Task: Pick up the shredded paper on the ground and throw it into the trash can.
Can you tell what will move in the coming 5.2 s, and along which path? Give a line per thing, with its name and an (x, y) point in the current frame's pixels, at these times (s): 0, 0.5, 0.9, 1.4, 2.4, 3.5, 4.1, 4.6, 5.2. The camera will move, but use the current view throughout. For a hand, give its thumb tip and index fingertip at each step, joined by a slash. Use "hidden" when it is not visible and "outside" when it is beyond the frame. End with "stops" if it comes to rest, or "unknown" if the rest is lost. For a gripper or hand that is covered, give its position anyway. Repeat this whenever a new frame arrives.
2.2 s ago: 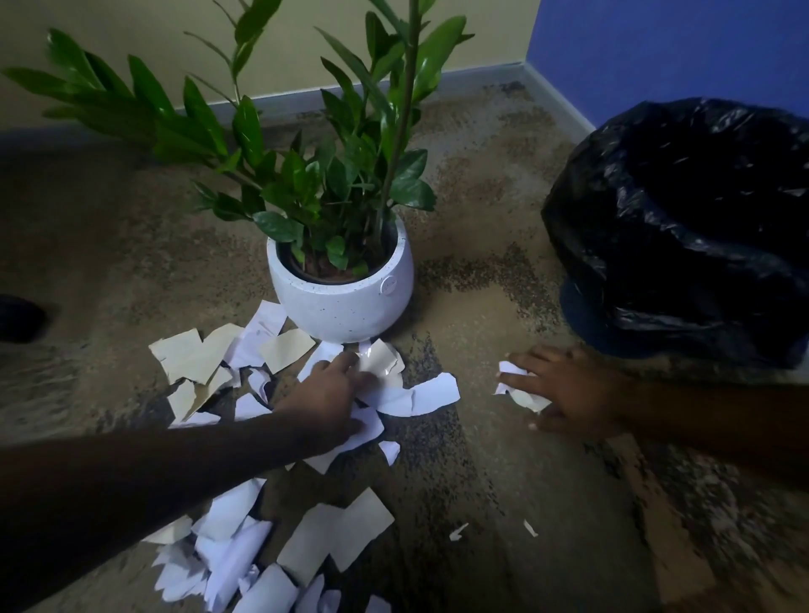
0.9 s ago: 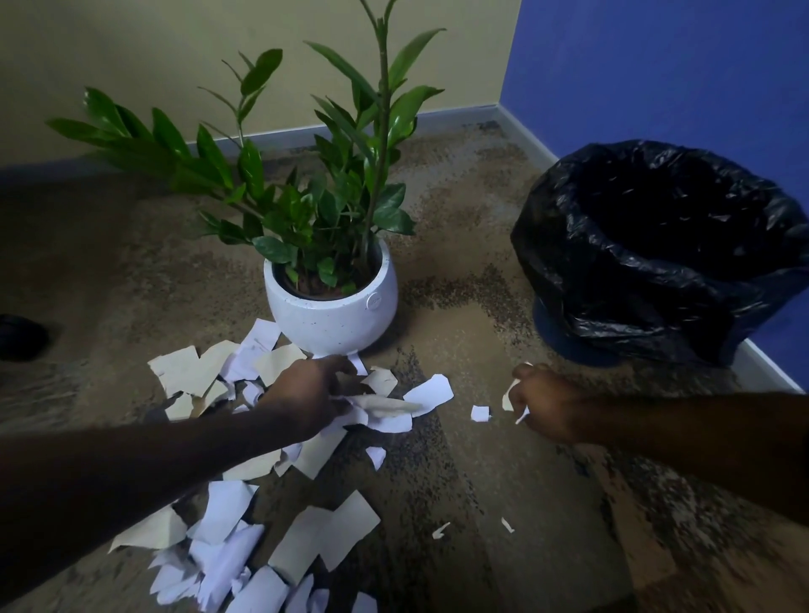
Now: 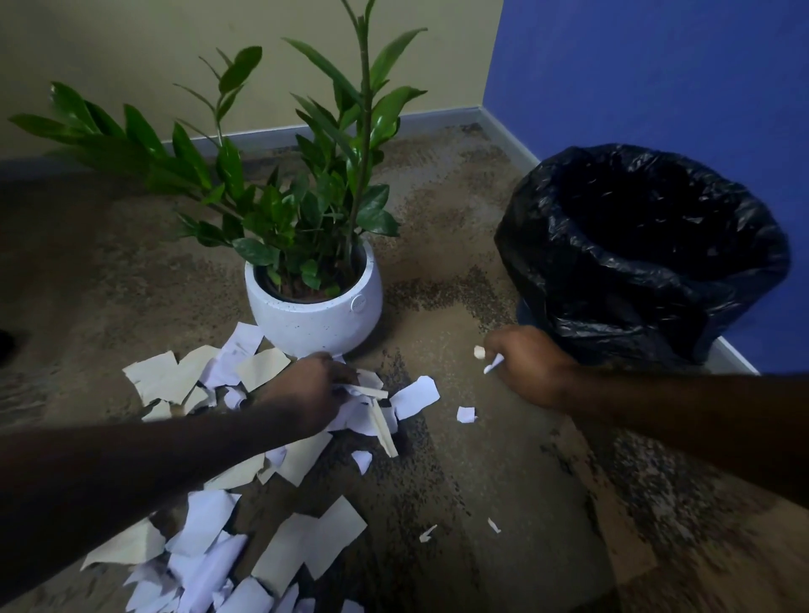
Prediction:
white and cream paper scraps: (488, 359) (488, 290) (600, 169) (663, 208) hidden hidden hidden hidden hidden
white and cream paper scraps: (363, 404) (380, 356) (465, 293) (588, 197) hidden hidden hidden hidden hidden
white and cream paper scraps: (315, 541) (315, 541) hidden hidden hidden (312, 549) (285, 530) (289, 514) (292, 469)
small white paper scraps: hidden hidden hidden hidden hidden outside outside outside (396, 475)
rectangular cream paper scrap: hidden hidden (410, 339) (419, 374) (439, 448) stops
left hand: (353, 394)/(361, 387) (386, 346)/(383, 349) (473, 284)/(456, 284) (588, 192)/(580, 189) (575, 231)/(605, 198) outside/(325, 551) (255, 531)/(275, 533) (259, 516)/(282, 513) (282, 486)/(294, 474)
right hand: (501, 367)/(490, 366) (506, 291)/(519, 284) (618, 165)/(640, 154) (666, 197)/(705, 162) (650, 177)/(652, 167) (408, 459)/(392, 447) outside (349, 609)/(334, 612) (406, 470)/(398, 475)

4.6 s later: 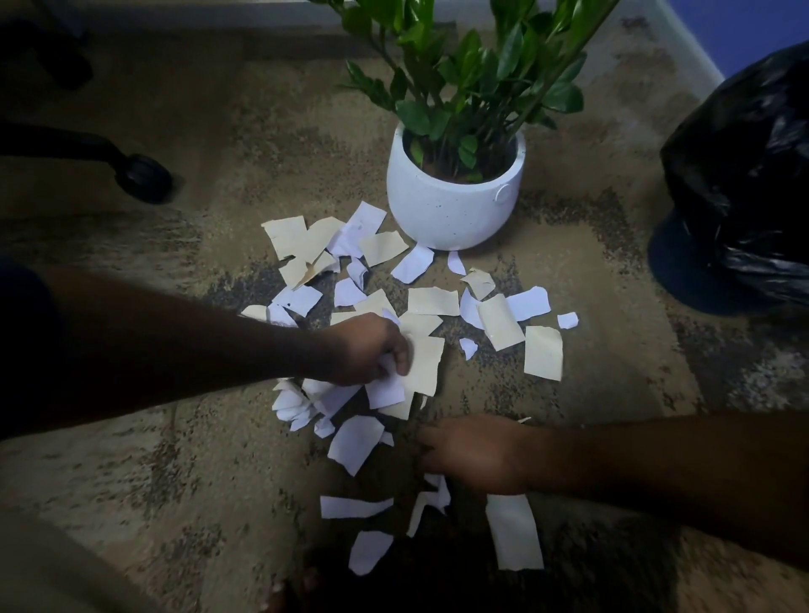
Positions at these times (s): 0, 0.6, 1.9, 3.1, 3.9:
white and cream paper scraps: (404, 373) (415, 336) outside outside outside
small white paper scraps: (432, 478) (512, 362) outside hidden hidden
left hand: (381, 368)/(400, 371) (405, 348)/(417, 340) outside outside (799, 146)/outside
right hand: (448, 458)/(432, 457) (522, 361)/(513, 363) outside outside outside

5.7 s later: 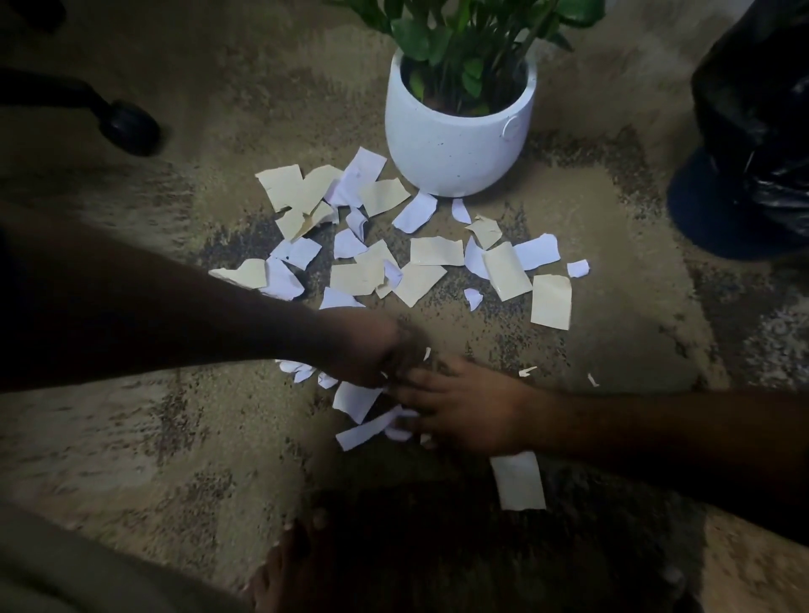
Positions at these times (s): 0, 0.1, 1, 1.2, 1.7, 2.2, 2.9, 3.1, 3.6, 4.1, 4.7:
white and cream paper scraps: (402, 427) (425, 405) (465, 407) (464, 402) (430, 386) (446, 371) (562, 238) (670, 192) outside outside hidden
white and cream paper scraps: (367, 272) (367, 272) (367, 272) (367, 272) (379, 272) (387, 286) (474, 209) (510, 184) (776, 6) outside outside
left hand: (389, 377)/(403, 365) (397, 364)/(421, 345) (377, 386)/(394, 383) unknown
right hand: (434, 436)/(400, 418) (441, 415)/(413, 391) (462, 403)/(443, 385) (459, 391)/(452, 384) (439, 372)/(421, 361) (441, 357)/(441, 354) (556, 235)/(566, 228) (664, 190)/(673, 180) outside outside outside

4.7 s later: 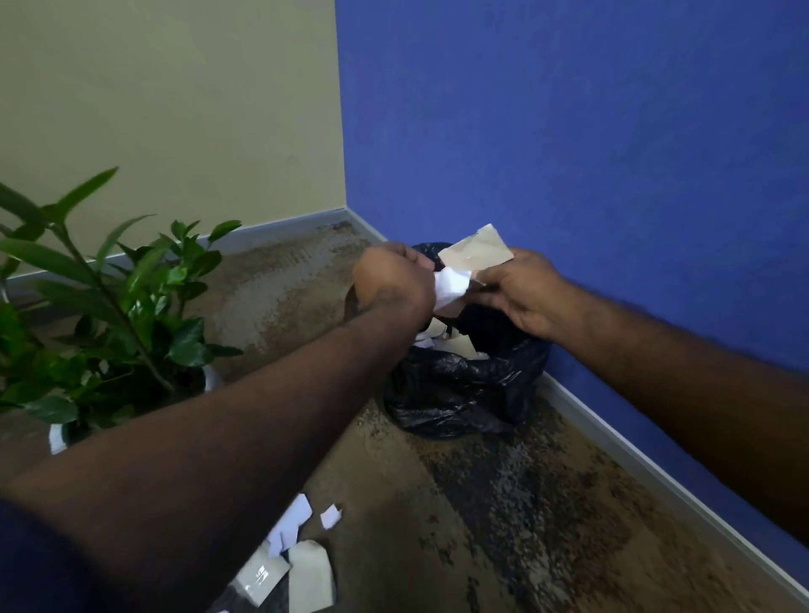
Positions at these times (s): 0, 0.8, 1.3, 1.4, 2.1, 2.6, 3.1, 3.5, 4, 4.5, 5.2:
white paper scraps: outside outside outside outside outside outside (123, 607) (133, 568) (223, 445) (284, 377) (419, 268)
white and cream paper scraps: (273, 550) (273, 550) (273, 550) (273, 550) (252, 546) (240, 549) (263, 557) (277, 501) (317, 365) (443, 275) (471, 310)
left hand: (412, 271)/(429, 269) (310, 394)/(328, 381) outside outside outside outside outside/(107, 611) (131, 581)/(121, 577) (205, 455)/(206, 445) (274, 392)/(275, 372) (421, 290)/(404, 260)
right hand: (474, 285)/(467, 261) (370, 306)/(361, 301) (271, 479)/(252, 451) (265, 498)/(244, 470) (263, 565)/(223, 536) (220, 601)/(205, 533) (264, 586)/(238, 572) (255, 535)/(240, 494) (298, 374)/(287, 341) (436, 281)/(430, 243) (462, 301)/(455, 273)

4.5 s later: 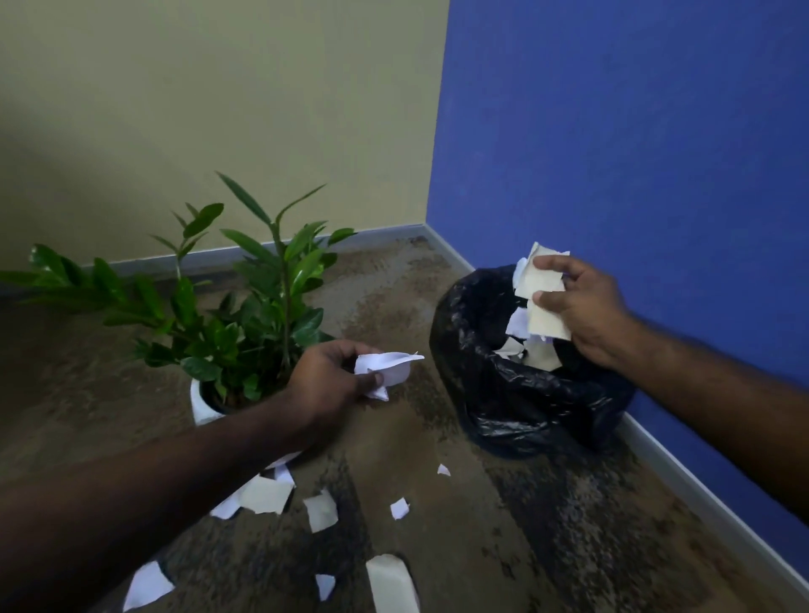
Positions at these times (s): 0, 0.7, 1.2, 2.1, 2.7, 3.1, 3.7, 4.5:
white paper scraps: (386, 370) (521, 288) (518, 353) hidden hidden hidden hidden hidden
white and cream paper scraps: (541, 297) (561, 333) (553, 357) hidden hidden hidden hidden hidden
white and cream paper scraps: hidden hidden hidden (143, 487) (129, 493) (169, 483) (190, 508) (217, 522)
cream paper scraps: hidden hidden hidden (263, 494) (263, 494) (289, 501) (304, 544) (338, 540)
rectangular white paper scrap: hidden hidden hidden (230, 496) (230, 496) (233, 493) (260, 539) (259, 595)
left hand: (379, 381)/(381, 365) (522, 308)/(506, 278) (534, 302)/(520, 287) (187, 569)/(191, 566) (131, 530)/(122, 490) (185, 514)/(195, 455) (176, 512)/(193, 498) (222, 540)/(241, 485)
right hand: (533, 302)/(532, 265) (553, 324)/(547, 296) (555, 304)/(550, 291) (347, 479)/(342, 482) (242, 533)/(233, 503) (231, 538)/(218, 489) (291, 557)/(268, 528) (352, 586)/(303, 563)

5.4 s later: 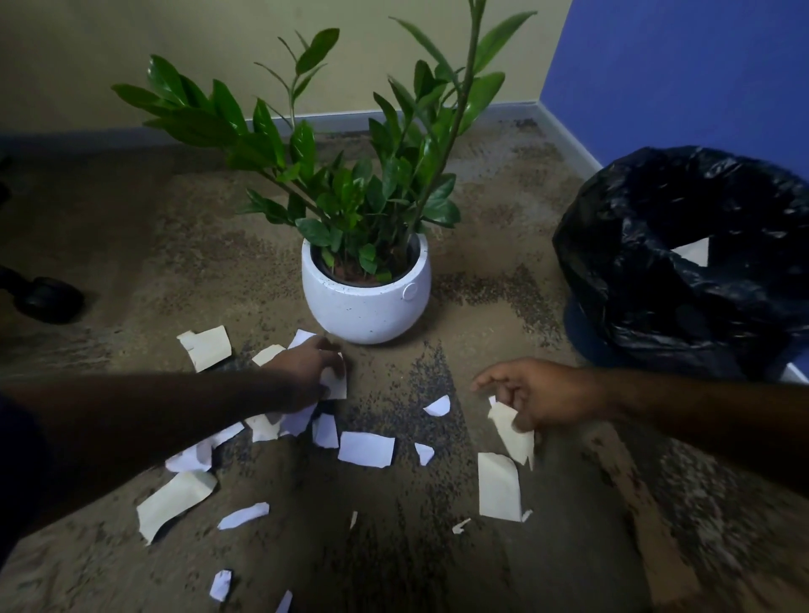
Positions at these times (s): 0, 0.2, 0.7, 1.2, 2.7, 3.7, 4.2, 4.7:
white and cream paper scraps: (319, 392) (321, 396) (353, 406) (416, 356) (705, 233) hidden hidden hidden
cream paper scraps: (512, 431) (520, 484) (521, 494) (537, 340) (775, 257) hidden hidden hidden
white and cream paper scraps: hidden hidden hidden hidden hidden (169, 475) (186, 470) (196, 417)
rectangular cream paper scrap: (499, 487) (499, 487) (521, 507) (534, 345) hidden hidden hidden hidden
left hand: (324, 390)/(342, 372) (324, 376)/(338, 371) (351, 387)/(363, 388) (416, 342)/(429, 341) (770, 170)/(742, 189) (206, 466)/(238, 366) (191, 481)/(206, 413) (200, 405)/(187, 414)
right hand: (523, 430)/(474, 393) (534, 473)/(487, 430) (534, 469)/(516, 465) (561, 333)/(563, 319) (796, 197)/(786, 186) (468, 377)/(461, 376) (366, 426)/(340, 386) (285, 405)/(251, 361)

